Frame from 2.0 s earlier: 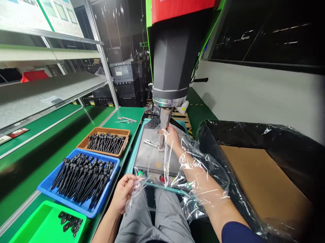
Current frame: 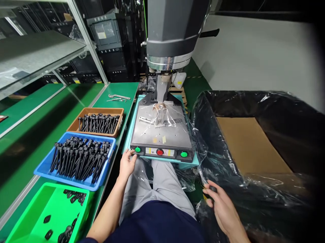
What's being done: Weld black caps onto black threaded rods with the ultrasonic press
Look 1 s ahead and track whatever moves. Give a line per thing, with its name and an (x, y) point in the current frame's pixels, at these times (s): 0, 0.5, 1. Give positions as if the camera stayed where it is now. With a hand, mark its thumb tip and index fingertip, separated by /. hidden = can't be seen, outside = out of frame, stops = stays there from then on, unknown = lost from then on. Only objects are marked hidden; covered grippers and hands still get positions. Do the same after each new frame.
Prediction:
clear plastic film sheet: (168, 145) (165, 133) (165, 133)
black threaded rod with cap: (212, 194) (158, 171) (147, 165)
left hand: (137, 154)/(134, 151) (162, 176)/(161, 166) (146, 168)/(144, 158)
right hand: (204, 187)/(207, 180) (158, 175)/(161, 162) (151, 173)/(148, 173)

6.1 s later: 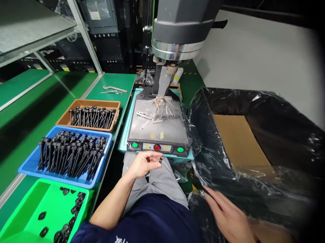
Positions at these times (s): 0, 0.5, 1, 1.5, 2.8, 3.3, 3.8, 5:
clear plastic film sheet: (165, 132) (165, 132) (165, 132) (165, 132) (163, 145) (159, 144) (157, 167) (166, 145)
black threaded rod: (204, 190) (157, 170) (158, 171) (158, 167) (194, 196) (166, 205) (148, 147) hidden
small black cap: (160, 160) (148, 167) (152, 165) (158, 161) (193, 184) (167, 163) (146, 145) hidden
left hand: (162, 166)/(161, 156) (152, 172)/(152, 163) (155, 171)/(155, 162) (161, 166)/(159, 157) (150, 177)/(152, 181) (147, 168)/(147, 169) (174, 238)/(180, 233) (158, 190)/(162, 188)
right hand: (196, 190)/(191, 182) (165, 175)/(159, 170) (160, 174)/(157, 177) (155, 171)/(151, 169) (192, 183)/(188, 181) (158, 200)/(155, 197) (145, 147)/(144, 141) unknown

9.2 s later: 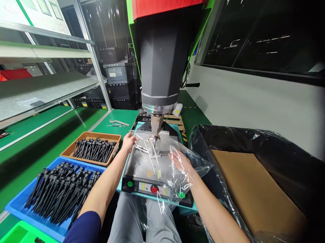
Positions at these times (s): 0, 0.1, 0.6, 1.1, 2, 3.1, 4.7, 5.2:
clear plastic film sheet: (170, 167) (170, 167) (169, 164) (169, 165) (171, 169) (161, 180) (166, 197) (177, 193)
small black cap: (156, 137) (156, 137) (156, 137) (156, 137) (156, 137) (156, 137) (156, 137) (164, 162)
right hand: (175, 151)/(176, 150) (178, 157)/(180, 156) (192, 174)/(195, 172) (190, 188)/(195, 182) (182, 196)/(192, 185) (180, 179)/(177, 173) (157, 151)/(156, 147) (155, 136)/(155, 135)

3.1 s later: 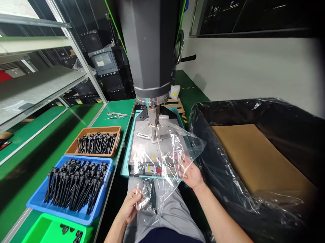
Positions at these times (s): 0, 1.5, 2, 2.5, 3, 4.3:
clear plastic film sheet: (165, 162) (170, 176) (180, 170) (177, 172) (156, 152) (156, 152)
black threaded rod: (155, 131) (155, 131) (156, 126) (181, 185) (192, 238) (136, 193)
small black cap: (155, 123) (155, 123) (166, 145) (179, 173) (193, 235) (140, 186)
left hand: (142, 194)/(142, 196) (119, 189)/(123, 191) (128, 185)/(130, 189) (138, 184)/(140, 185) (137, 191)/(131, 180) (140, 195)/(137, 180)
right hand: (183, 158)/(179, 153) (157, 135)/(157, 132) (154, 121)/(154, 120) (179, 172)/(177, 175) (187, 228)/(182, 219) (143, 202)/(145, 202)

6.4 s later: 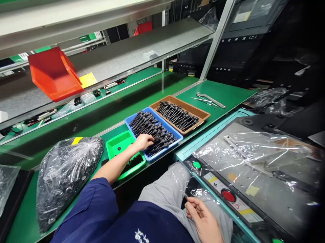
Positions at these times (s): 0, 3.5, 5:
small black cap: hidden (236, 160) (249, 201)
left hand: (153, 143)/(154, 141) (244, 172)/(242, 160) (253, 213)/(255, 199)

